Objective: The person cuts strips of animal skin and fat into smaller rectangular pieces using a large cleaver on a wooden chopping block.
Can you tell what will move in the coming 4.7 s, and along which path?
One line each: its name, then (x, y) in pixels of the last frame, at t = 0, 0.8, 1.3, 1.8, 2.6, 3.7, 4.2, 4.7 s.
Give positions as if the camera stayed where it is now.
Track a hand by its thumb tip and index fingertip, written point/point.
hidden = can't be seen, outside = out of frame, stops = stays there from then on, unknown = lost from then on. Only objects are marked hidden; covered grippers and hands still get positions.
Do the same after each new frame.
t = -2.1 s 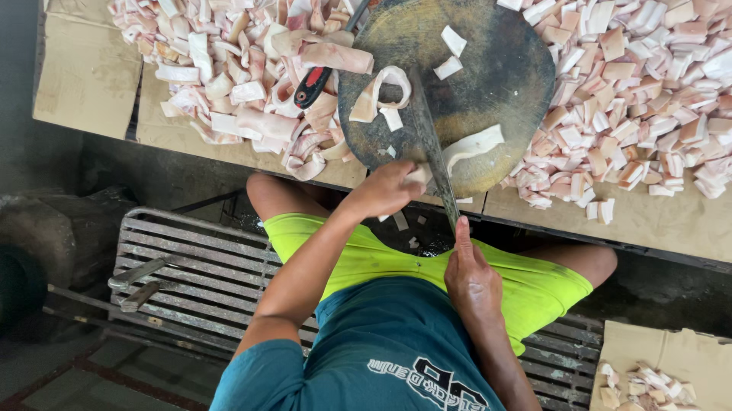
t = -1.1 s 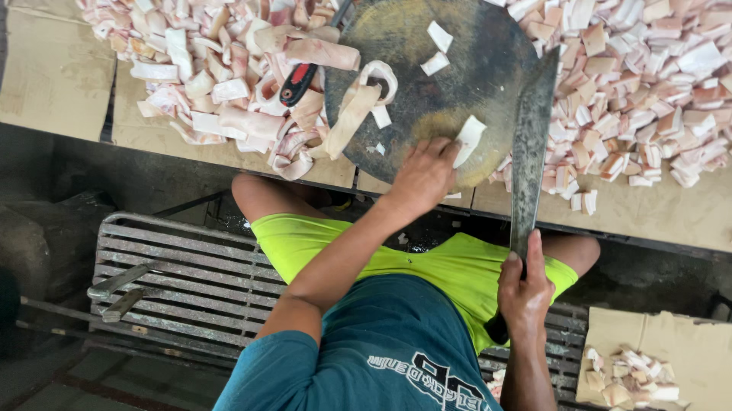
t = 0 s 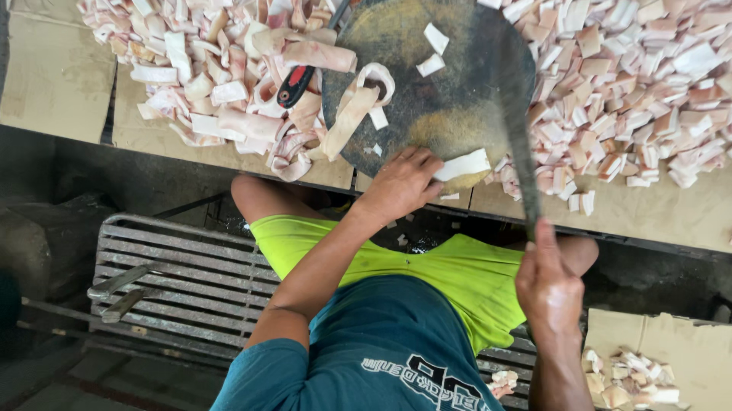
large steel cleaver: (518, 143) (474, 151) (488, 144) (480, 171) (521, 165) (472, 152) (466, 157) (480, 151)
flat white pork fat strip: (457, 167) (450, 168) (448, 168) (439, 176) hidden hidden hidden hidden
long tan pork skin strip: (349, 122) (349, 122) (349, 122) (349, 122) (389, 102) (450, 169) (447, 172) (444, 169)
left hand: (439, 189)/(436, 169) (437, 183)/(438, 173) (435, 188)/(437, 178) (405, 162)/(400, 141) (397, 131)/(392, 123) (423, 196)/(429, 176) (433, 194)/(435, 180) (432, 195)/(431, 182)
right hand: (531, 251)/(546, 225) (505, 250)/(510, 220) (513, 259)/(523, 229) (506, 276)/(517, 247) (520, 261)/(537, 232) (501, 263)/(506, 228) (501, 261)/(502, 231) (507, 268)/(515, 235)

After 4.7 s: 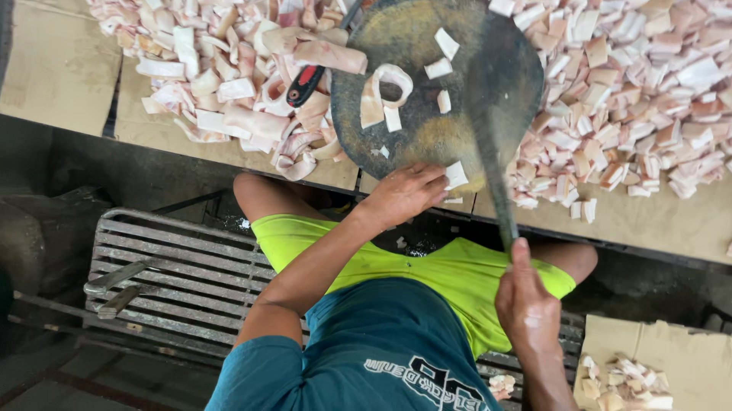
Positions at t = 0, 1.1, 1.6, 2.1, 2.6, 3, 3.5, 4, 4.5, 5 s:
large steel cleaver: (491, 160) (567, 113) (560, 89) (562, 135) (588, 145) (538, 150) (562, 148) (550, 138) (475, 166) (458, 162)
curled pork skin strip: (384, 88) (396, 94) (440, 147) (476, 154) (475, 162) (447, 169) (443, 173) (448, 168) stops
left hand: (440, 200)/(440, 188) (389, 97)/(384, 77) (439, 138)/(448, 132) (455, 178)/(463, 155) (457, 182)/(463, 158) (411, 202)/(415, 176) (404, 197)/(406, 182) (408, 195)/(415, 182) (423, 196)/(426, 184) (431, 196)/(429, 184)
right hand: (511, 275)/(522, 244) (554, 227)/(568, 199) (564, 198)/(574, 166) (553, 257)/(575, 234) (561, 269)/(584, 246) (538, 271)/(556, 247) (539, 273)/(564, 251) (522, 266)/(541, 243) (498, 262)/(509, 232) (489, 262)/(492, 243)

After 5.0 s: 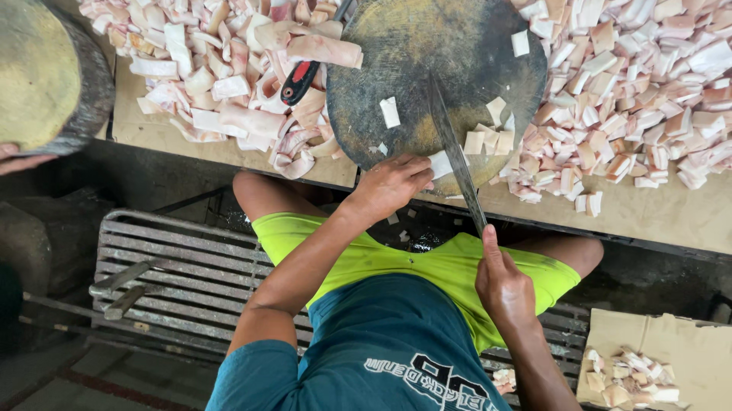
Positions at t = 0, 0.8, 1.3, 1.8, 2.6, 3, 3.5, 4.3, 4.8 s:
large steel cleaver: (455, 158) (436, 193) (646, 96) (627, 94) (638, 109) (634, 95) (641, 127) (543, 130) (575, 136)
long white pork fat strip: hidden hidden hidden hidden hidden (337, 85) (469, 176) (459, 168) (476, 157)
ragged white pork fat strip: hidden hidden hidden hidden hidden (372, 53) (407, 92) stops
left hand: (428, 193)/(426, 180) (381, 160)/(367, 143) (487, 82)/(477, 52) unknown
right hand: (489, 259)/(491, 239) (493, 278)/(497, 248) (598, 195)/(632, 165) (569, 168)/(579, 151) (575, 169)/(584, 154) (573, 167)/(585, 154) (577, 209)/(609, 180) (535, 255)/(558, 229) (550, 268)/(576, 246)

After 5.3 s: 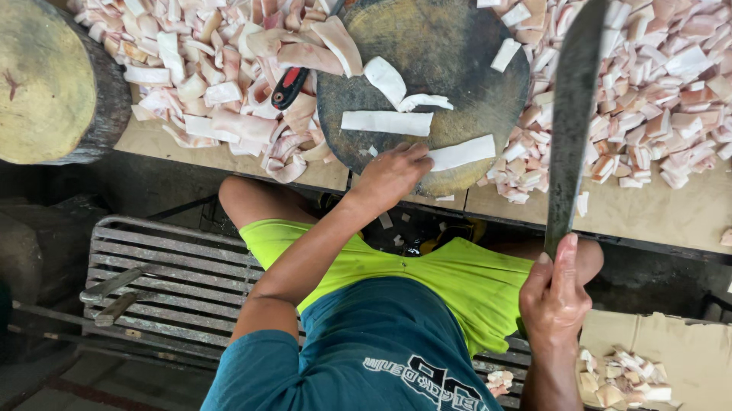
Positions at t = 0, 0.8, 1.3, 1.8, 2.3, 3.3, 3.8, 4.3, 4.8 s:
large steel cleaver: (570, 131) (536, 134) (555, 127) (482, 150) (473, 175) (550, 143) (539, 137) (597, 134) (596, 129)
straight white pork fat strip: (387, 122) (387, 122) (387, 122) (387, 122) (400, 127) (453, 177) (500, 135) (539, 134) (458, 170)
left hand: (411, 174)/(423, 166) (424, 173)/(438, 164) (431, 173)/(441, 166) (431, 172)/(441, 164) (390, 140)/(385, 110) (428, 200)/(434, 173) (439, 197)/(443, 162) (511, 148)/(521, 130) (435, 187)/(431, 174)
right hand: (541, 258)/(565, 233) (528, 262)/(549, 235) (523, 262)/(547, 236) (504, 265)/(518, 235) (507, 273)/(513, 243) (528, 266)/(546, 240) (540, 273)/(564, 250) (556, 253)/(581, 226) (558, 267)/(585, 244)

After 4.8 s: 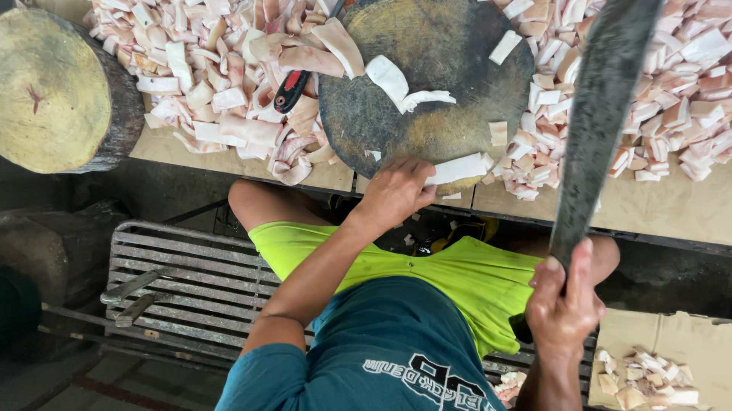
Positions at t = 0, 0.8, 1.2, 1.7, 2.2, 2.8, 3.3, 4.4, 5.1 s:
large steel cleaver: (595, 126) (459, 161) (448, 166) (464, 188) (518, 153) (470, 154) (558, 129) (569, 123) (536, 129)
straight white pork fat strip: (455, 170) (446, 171) (437, 176) hidden hidden hidden hidden hidden hidden
ragged white pork fat strip: (396, 87) (396, 87) (396, 87) (399, 99) (450, 122) (429, 142) (442, 164) (425, 168) (430, 163)
curved pinkish pork skin strip: (341, 46) (341, 46) (341, 46) (335, 40) (377, 80) (381, 88) (368, 155) (406, 178) (418, 173)
left hand: (433, 187)/(429, 175) (437, 193)/(430, 180) (438, 198)/(426, 181) (369, 94)/(396, 67) (432, 142)/(438, 131) (406, 154)/(415, 127) (429, 182)/(420, 161) (409, 188)/(411, 164) (420, 183)/(411, 161)
right hand: (559, 267)/(585, 243) (498, 268)/(501, 240) (495, 275)/(497, 246) (506, 285)/(509, 256) (522, 247)/(540, 219) (504, 260)/(512, 231) (515, 268)/(535, 247) (509, 267)/(532, 244) (499, 275)/(518, 253)

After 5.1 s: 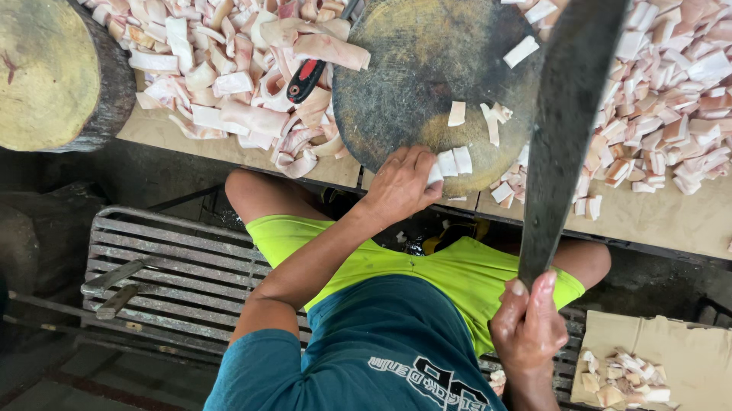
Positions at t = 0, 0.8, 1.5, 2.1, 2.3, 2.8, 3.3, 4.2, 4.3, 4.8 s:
large steel cleaver: (560, 137) (458, 169) (483, 171) (518, 139) (475, 155) (478, 161) (448, 181) (549, 110) (548, 110) (554, 112)
left hand: (434, 183)/(427, 161) (406, 196)/(407, 177) (416, 192)/(420, 175) (414, 189)/(424, 178) (418, 188)/(427, 178) (416, 189)/(422, 179) (409, 187)/(404, 178) (271, 44)/(281, 11) (262, 32)/(268, 10) outside
right hand: (512, 279)/(537, 259) (483, 265)/(490, 235) (503, 266)/(512, 235) (516, 265)/(533, 239) (498, 261)/(504, 233) (497, 270)/(508, 244) (484, 284)/(492, 256) (512, 199)/(517, 186) (510, 197)/(512, 190) (514, 185)/(507, 189)

